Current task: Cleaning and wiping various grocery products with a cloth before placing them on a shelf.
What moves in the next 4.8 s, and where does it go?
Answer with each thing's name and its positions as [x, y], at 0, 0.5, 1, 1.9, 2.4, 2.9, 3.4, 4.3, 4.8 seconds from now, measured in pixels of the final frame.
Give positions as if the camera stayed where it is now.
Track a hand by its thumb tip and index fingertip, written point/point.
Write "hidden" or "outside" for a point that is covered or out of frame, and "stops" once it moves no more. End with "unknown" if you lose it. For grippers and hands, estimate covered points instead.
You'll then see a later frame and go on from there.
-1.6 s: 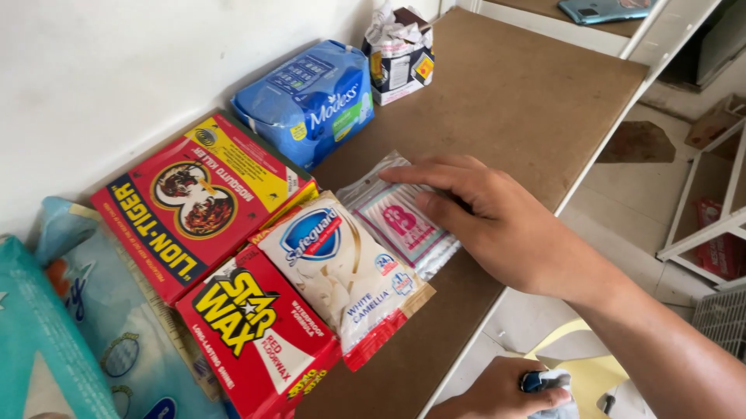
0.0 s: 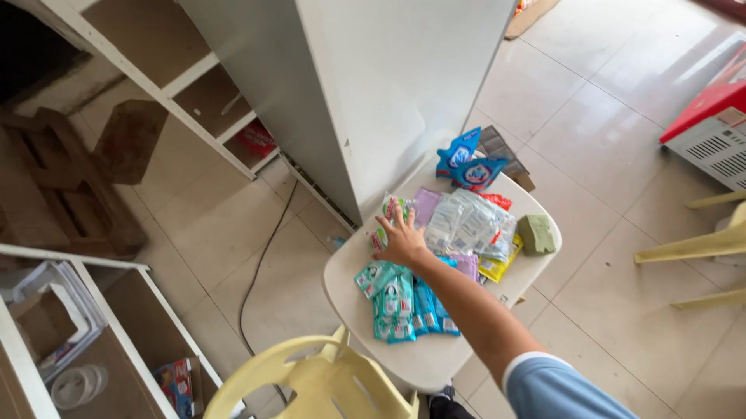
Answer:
Kleeno steel scourer packet: hidden hidden [401, 352] outside outside outside outside outside outside
Kleeno steel scourer packet: hidden hidden [397, 317] [416, 414] stops
right hand: [374, 262]/[377, 216] [381, 286]/[381, 249] [407, 373]/[394, 334] outside outside outside outside outside outside

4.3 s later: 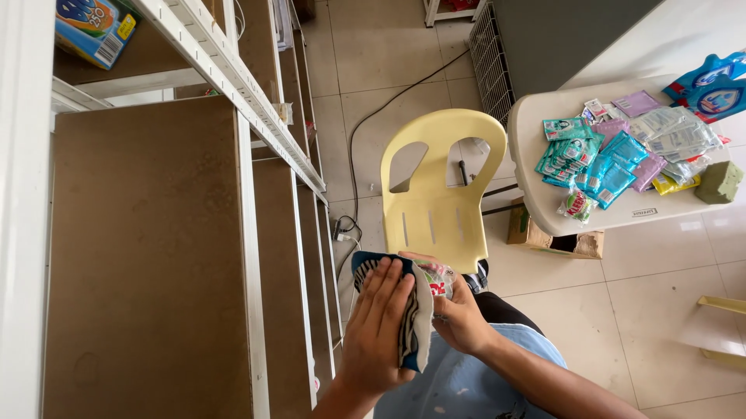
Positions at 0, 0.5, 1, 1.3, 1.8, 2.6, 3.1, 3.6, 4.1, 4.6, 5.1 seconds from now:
blue and grey striped cloth: [402, 305] [417, 320] [398, 302] [404, 310] [413, 327] [412, 318] [403, 305] [411, 314] [411, 321] [410, 319] [402, 313]
Kleeno steel scourer packet: [435, 286] [437, 279] [432, 288] [430, 286] [426, 279] [432, 279] [435, 279] [435, 280] [435, 286] [426, 280] [416, 275]
left hand: [423, 358]/[411, 278] [424, 371]/[421, 289] [419, 368]/[413, 282] [425, 359]/[417, 296] [428, 365]/[422, 305] [425, 364]/[426, 300] [414, 360]/[411, 280] [418, 373]/[413, 285] [416, 377]/[416, 296] [426, 369]/[419, 297] [417, 364]/[415, 295]
right hand: [430, 299]/[406, 259] [426, 289]/[408, 263] [423, 301]/[406, 265] [422, 296]/[404, 266] [415, 309]/[393, 263] [421, 306]/[401, 283] [433, 281]/[411, 254] [429, 296]/[412, 259] [425, 298]/[405, 262] [423, 292]/[404, 276] [415, 298]/[401, 269]

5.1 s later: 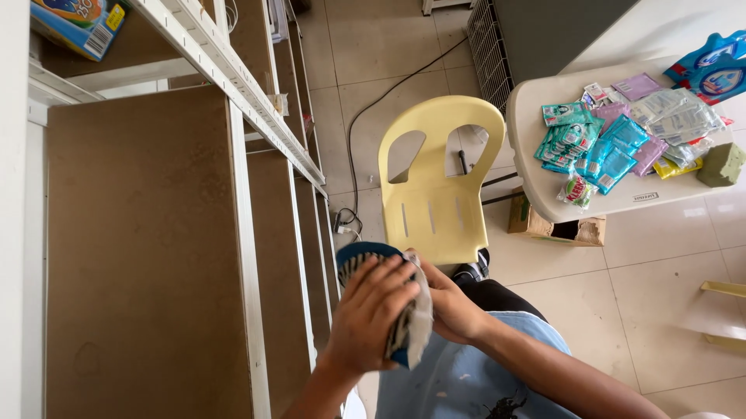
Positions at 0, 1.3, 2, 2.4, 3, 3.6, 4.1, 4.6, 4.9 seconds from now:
blue and grey striped cloth: [399, 297] [402, 290] [405, 291] [403, 287] [414, 298] [393, 299] [367, 268] stops
Kleeno steel scourer packet: [414, 262] [436, 277] [437, 272] [435, 275] [422, 295] [410, 315] [402, 294] [411, 296] [415, 292]
left hand: [414, 346]/[412, 279] [414, 335]/[411, 261] [415, 349]/[415, 266] [421, 331]/[415, 265] [433, 326]/[426, 264] [399, 289]/[395, 280] [365, 265]/[381, 254] [394, 269]/[396, 264] [387, 263]/[392, 258]
right hand: [413, 285]/[400, 257] [432, 276]/[405, 246] [436, 274]/[408, 246] [429, 278]/[404, 250] [420, 293]/[403, 276] [402, 321]/[385, 307] [410, 277]/[409, 283] [416, 265]/[411, 271] [419, 270]/[410, 262]

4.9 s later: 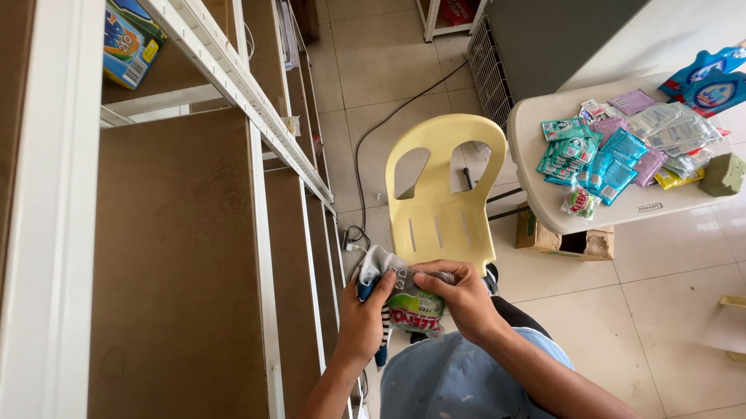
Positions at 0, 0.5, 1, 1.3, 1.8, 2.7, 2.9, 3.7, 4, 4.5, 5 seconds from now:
blue and grey striped cloth: [374, 279] [365, 282] [403, 287] [399, 284] [391, 280] [402, 281] [409, 284] [374, 281] [353, 278] [403, 289] [404, 284]
Kleeno steel scourer packet: [416, 301] [418, 290] hidden hidden hidden hidden hidden [398, 315] [389, 302] [425, 257] [432, 264]
left hand: [388, 273]/[394, 268] [374, 267]/[381, 264] [421, 321]/[408, 258] [412, 317]/[401, 256] [398, 312]/[388, 254] [424, 306]/[407, 254] [428, 314]/[414, 256] [378, 277]/[374, 267] [349, 251]/[358, 261] [412, 304]/[403, 265] [426, 315]/[414, 258]
right hand: [420, 280]/[411, 273] [421, 281]/[402, 261] [430, 266]/[404, 250] [424, 265]/[397, 251] [416, 262]/[390, 250] [442, 249]/[393, 250] [445, 248]/[385, 262] [406, 273]/[387, 284] [384, 318]/[374, 286] [414, 265]/[397, 246] [410, 267]/[396, 239]

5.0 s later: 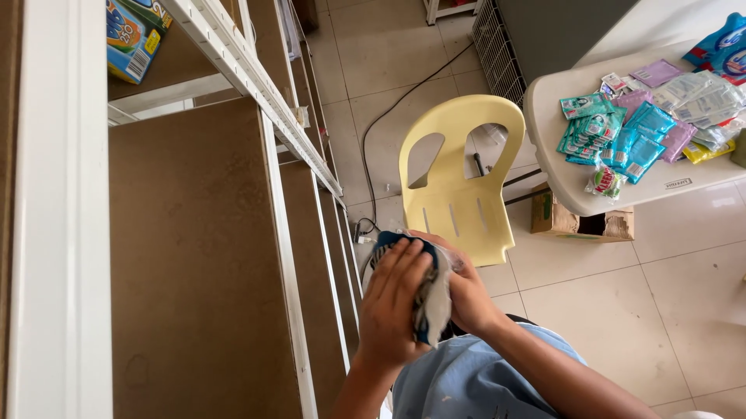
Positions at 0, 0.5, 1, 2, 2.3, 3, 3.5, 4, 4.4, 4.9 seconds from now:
blue and grey striped cloth: [422, 285] [408, 271] [426, 283] [408, 271] [398, 271] [402, 271] [404, 267] [400, 267] [395, 263] [378, 259]
Kleeno steel scourer packet: [448, 261] [435, 265] [447, 260] hidden hidden [438, 259] [434, 255] [433, 257] [427, 266] [437, 243]
left hand: [446, 316]/[431, 258] [419, 285]/[403, 242] [467, 317]/[435, 252] [434, 286]/[439, 261] [426, 286]/[434, 260] [422, 285]/[432, 258] [423, 275]/[418, 247] [421, 270]/[424, 255] [416, 269]/[415, 254] [395, 260]/[388, 232]
right hand: [425, 265]/[409, 237] [432, 261]/[411, 234] [461, 237]/[402, 246] [467, 239]/[401, 256] [458, 242]/[395, 264] [465, 225]/[410, 232] [453, 239]/[406, 234] [454, 244]/[405, 239] [445, 254]/[404, 240] [455, 230]/[427, 206]

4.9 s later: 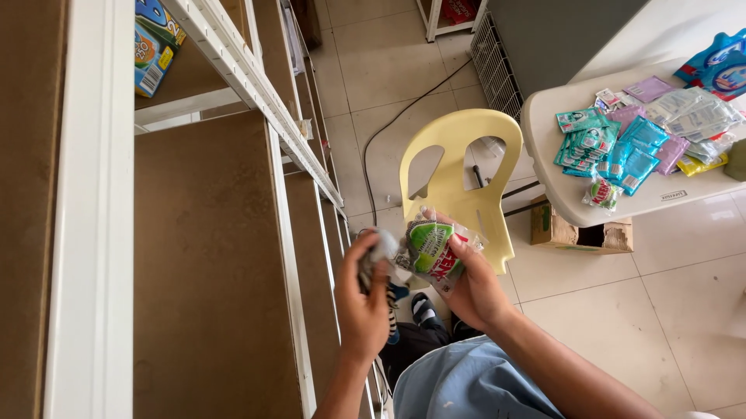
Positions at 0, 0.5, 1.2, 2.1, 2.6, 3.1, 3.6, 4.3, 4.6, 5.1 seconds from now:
blue and grey striped cloth: [379, 265] [404, 280] [377, 286] [375, 285] [417, 272] [415, 272] [415, 272] [406, 292] [385, 287] [357, 284]
Kleeno steel scourer packet: [436, 250] [420, 276] [411, 301] [431, 258] [436, 250] [442, 242] [448, 273] [435, 305] [414, 290] [413, 269]
left hand: [396, 266]/[389, 239] [404, 268]/[397, 245] [378, 250]/[379, 246] [397, 281]/[388, 259] [434, 299]/[428, 263] [443, 306]/[450, 268] [442, 298]/[428, 257] [417, 275]/[404, 244] [390, 259]/[381, 259] [338, 244]/[354, 253]
right hand: [454, 238]/[427, 214] [440, 264]/[394, 262] [407, 301]/[392, 283] [457, 228]/[417, 226] [444, 252]/[416, 257] [451, 248]/[415, 250] [452, 245]/[415, 247] [426, 264]/[398, 277] [445, 257]/[398, 271] [434, 246]/[407, 250]

